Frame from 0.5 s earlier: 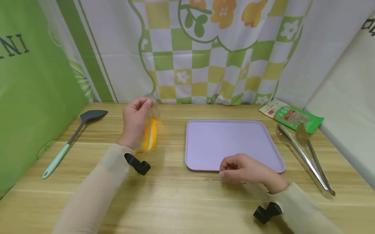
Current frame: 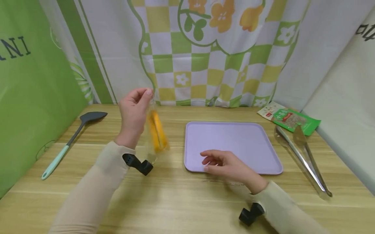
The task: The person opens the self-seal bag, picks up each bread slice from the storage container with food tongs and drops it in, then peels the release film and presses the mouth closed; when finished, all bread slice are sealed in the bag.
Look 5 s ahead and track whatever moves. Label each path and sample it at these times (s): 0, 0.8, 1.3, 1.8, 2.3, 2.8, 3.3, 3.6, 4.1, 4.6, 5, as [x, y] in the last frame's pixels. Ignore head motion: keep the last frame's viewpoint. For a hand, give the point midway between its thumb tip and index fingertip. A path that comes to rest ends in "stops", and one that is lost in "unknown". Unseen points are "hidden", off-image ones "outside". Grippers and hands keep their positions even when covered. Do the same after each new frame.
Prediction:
clear self-seal bag with bread slices: [154, 134] [174, 130] [180, 130] [190, 134] [189, 137] [188, 140] [190, 136] [191, 139] [193, 138] [195, 141] [198, 144]
left hand: [156, 91] [164, 88] [166, 95] [163, 103] [167, 108] [161, 109] [162, 106] [163, 104] [164, 105] [166, 111] [166, 116]
right hand: [205, 161] [207, 122] [209, 116] [218, 115] [215, 120] [218, 121] [225, 115] [224, 111] [232, 111] [235, 114] [238, 113]

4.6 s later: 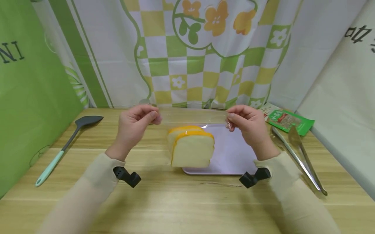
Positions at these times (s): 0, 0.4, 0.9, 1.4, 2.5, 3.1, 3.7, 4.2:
clear self-seal bag with bread slices: [192, 142] [194, 145] [196, 149] [196, 150] [193, 153] [179, 137] [149, 158] hidden
left hand: [161, 113] [162, 118] [162, 123] [162, 126] [160, 131] [145, 113] [115, 128] unknown
right hand: [230, 115] [233, 114] [237, 118] [239, 122] [229, 123] [213, 111] [181, 125] unknown

